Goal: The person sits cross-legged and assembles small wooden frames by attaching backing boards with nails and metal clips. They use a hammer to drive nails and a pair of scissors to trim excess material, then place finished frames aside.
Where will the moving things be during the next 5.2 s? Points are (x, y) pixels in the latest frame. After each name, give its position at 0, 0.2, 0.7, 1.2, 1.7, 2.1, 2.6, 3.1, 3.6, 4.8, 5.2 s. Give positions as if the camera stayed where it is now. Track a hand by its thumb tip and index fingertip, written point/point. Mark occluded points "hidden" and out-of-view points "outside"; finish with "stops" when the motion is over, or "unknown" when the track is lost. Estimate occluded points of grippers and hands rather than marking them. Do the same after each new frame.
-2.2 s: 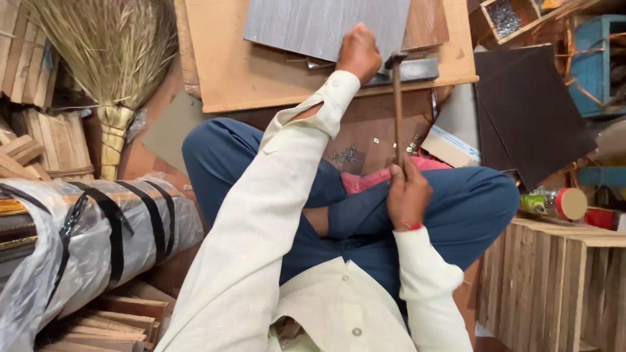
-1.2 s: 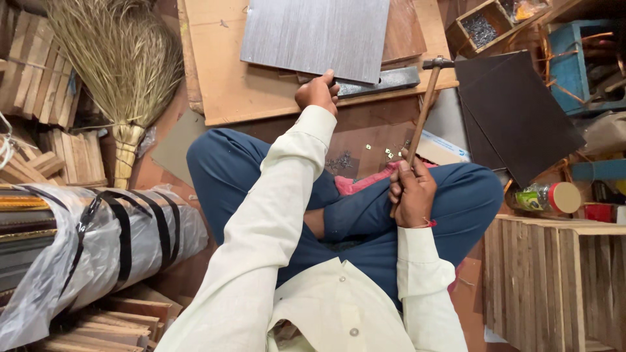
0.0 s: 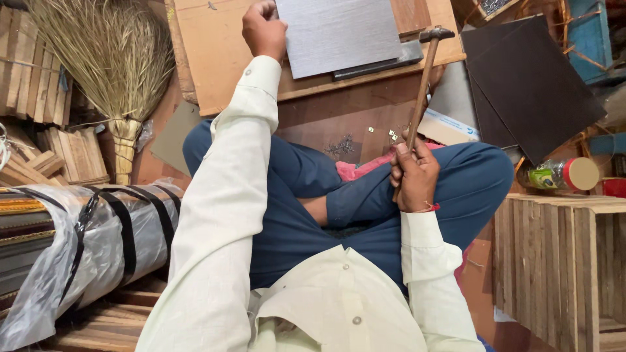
hammer with wooden handle: (423, 93) (422, 93) (422, 99) (428, 105) (433, 108) (430, 108) (419, 106) (385, 106) (374, 108) (395, 90) (366, 102)
frame with light grey wood-grain backing: (338, 31) (351, 51) (351, 51) (351, 51) (351, 51) (351, 51) (364, 54) (359, 51) (354, 46) (356, 44) (345, 32)
left hand: (280, 17)/(274, 1) (318, 52)/(319, 41) (344, 146)/(346, 144) (348, 142)/(346, 141) (353, 129)/(357, 127) (340, 50)/(347, 53) (343, 56)/(347, 56) (347, 62)/(350, 60) (346, 57)/(348, 59) (341, 48)/(344, 49) (341, 49)/(342, 49)
right hand: (401, 145)/(403, 132) (401, 146)/(403, 133) (401, 147)/(403, 133) (402, 148)/(403, 137) (403, 152)/(405, 140) (400, 152)/(403, 139) (395, 154)/(396, 142) (383, 158)/(390, 143) (382, 158)/(388, 140) (392, 150)/(398, 132) (381, 149)/(385, 133)

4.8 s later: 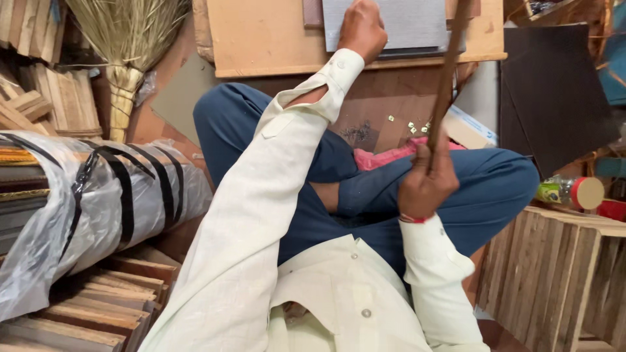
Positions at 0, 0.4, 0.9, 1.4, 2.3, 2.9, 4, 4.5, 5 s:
hammer with wooden handle: (446, 80) (406, 88) (374, 144) (351, 146) stops
frame with light grey wood-grain backing: (396, 22) (389, 6) outside (439, 1) (279, 227) hidden hidden hidden hidden
left hand: (377, 23)/(380, 24) (377, 24)/(378, 24) (345, 31)/(337, 36) (281, 16)/(295, 17) (120, 12)/(164, 6) (254, 81)/(250, 78) (292, 88)/(280, 79) (335, 117)/(337, 118) (337, 117)/(335, 115)
right hand: (419, 144)/(429, 126) (406, 141)/(412, 124) (378, 164)/(367, 159) (507, 111)/(509, 95) (426, 41)/(399, 44) unknown

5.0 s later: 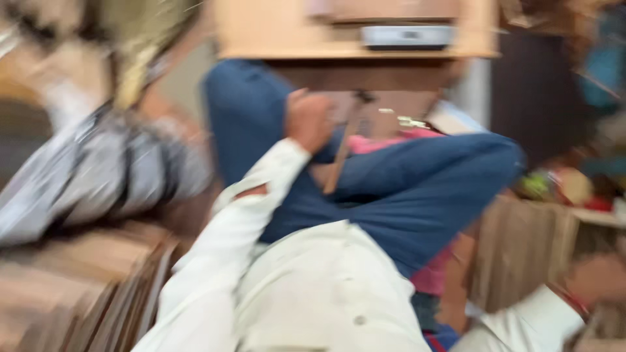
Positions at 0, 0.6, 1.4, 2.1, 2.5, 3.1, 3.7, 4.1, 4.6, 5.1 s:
open rectangular wooden frame: hidden (426, 5) outside (374, 4) outside outside hidden hidden hidden hidden
smooth dark grey backing board: (540, 103) (540, 103) (543, 93) (536, 94) (536, 92) outside outside outside outside outside
left hand: (335, 109)/(333, 108) (338, 59)/(332, 49) (306, 40)/(308, 36) (306, 39)/(305, 40) (304, 32)/(302, 37) (313, 30)/(296, 8) (318, 43)/(312, 21) (309, 38)/(304, 23) (304, 34)/(297, 20) (294, 21)/(290, 8)
right hand: (614, 249)/outside (387, 80)/(394, 56) (530, 149)/(542, 154) (515, 150)/(525, 158) (530, 148)/(527, 156) (548, 47)/(554, 43) (438, 53)/(448, 40) (434, 52)/(444, 39) (427, 53)/(435, 41) (421, 40)/(424, 35)

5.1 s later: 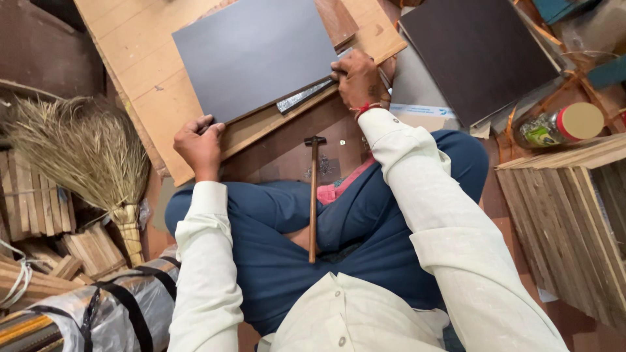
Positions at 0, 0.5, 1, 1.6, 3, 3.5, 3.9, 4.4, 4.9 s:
hammer with wooden handle: (314, 196) (314, 196) (314, 196) (314, 196) (315, 195) (344, 117) (337, 117) (340, 111) (329, 111)
smooth dark grey backing board: (256, 57) (261, 70) (266, 96) (266, 74) (255, 67) stops
left hand: (218, 124)/(209, 117) (219, 123)/(208, 116) (304, 158)/(305, 154) (318, 162)/(310, 162) (320, 63)/(323, 63) (319, 61)/(325, 60) (320, 57)/(322, 55) (323, 63)/(328, 63) (325, 62)/(330, 62)
right hand: (335, 71)/(334, 66) (340, 66)/(334, 61) (336, 67)/(342, 70) (335, 68)/(337, 64) (318, 177)/(330, 151) (351, 160)/(350, 151) (352, 149)/(348, 142) (351, 150)/(350, 143) (352, 153)/(352, 138)

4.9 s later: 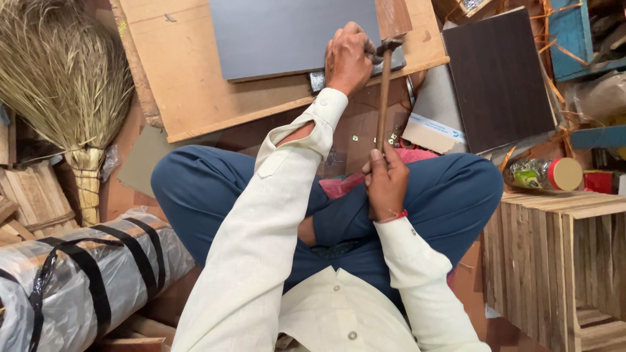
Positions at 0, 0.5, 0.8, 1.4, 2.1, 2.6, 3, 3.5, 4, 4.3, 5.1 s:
hammer with wooden handle: (382, 108) (411, 86) (408, 85) (404, 85) (402, 124) (400, 123) (396, 120) (383, 114) (377, 115) (378, 115) (368, 116)
smooth dark grey backing board: (293, 35) (294, 39) (296, 42) (297, 45) (302, 52) (302, 52) (302, 52) (302, 52) (303, 39) (315, 45) (323, 40)
left hand: (366, 53)/(372, 54) (356, 49)/(361, 49) (357, 44)/(360, 41) (359, 44)/(361, 39) (359, 55)/(362, 49) (323, 136)/(325, 132) (324, 134)/(326, 128) (336, 131)/(336, 125) (232, 66)/(230, 66) (251, 77)/(248, 77) (325, 59)/(333, 62)
right hand: (375, 153)/(376, 138) (387, 151)/(392, 132) (385, 147)/(388, 132) (380, 147)/(378, 138) (396, 146)/(385, 139) (399, 141)/(382, 134) (394, 142)/(379, 134) (376, 147)/(369, 138) (371, 146)/(366, 138) (369, 147)/(365, 139) (365, 150)/(357, 145)

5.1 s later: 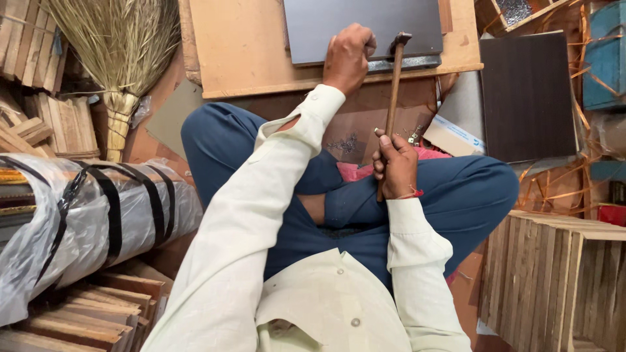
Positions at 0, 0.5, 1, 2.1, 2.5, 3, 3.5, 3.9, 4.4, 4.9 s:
hammer with wooden handle: (393, 103) (394, 99) (395, 93) (422, 75) (392, 94) (420, 89) (387, 101) stops
smooth dark grey backing board: (362, 24) (363, 27) (360, 28) (358, 29) (355, 21) (356, 31) (359, 29) (383, 48) stops
left hand: (361, 44)/(368, 48) (366, 48)/(370, 49) (366, 49)/(372, 52) (357, 49)/(362, 47) (358, 49)/(362, 47) (357, 48)/(361, 44) (314, 65)/(311, 53) (327, 73)/(328, 59) (346, 133)/(347, 133) (354, 115)/(357, 111)
right hand: (384, 137)/(377, 133) (382, 143)/(380, 137) (391, 148)/(399, 130) (400, 147)/(410, 128) (393, 148)/(397, 133) (397, 149)/(403, 136) (386, 143)/(386, 144) (384, 145)/(385, 142) (383, 146)/(383, 144) (381, 145)/(383, 138)

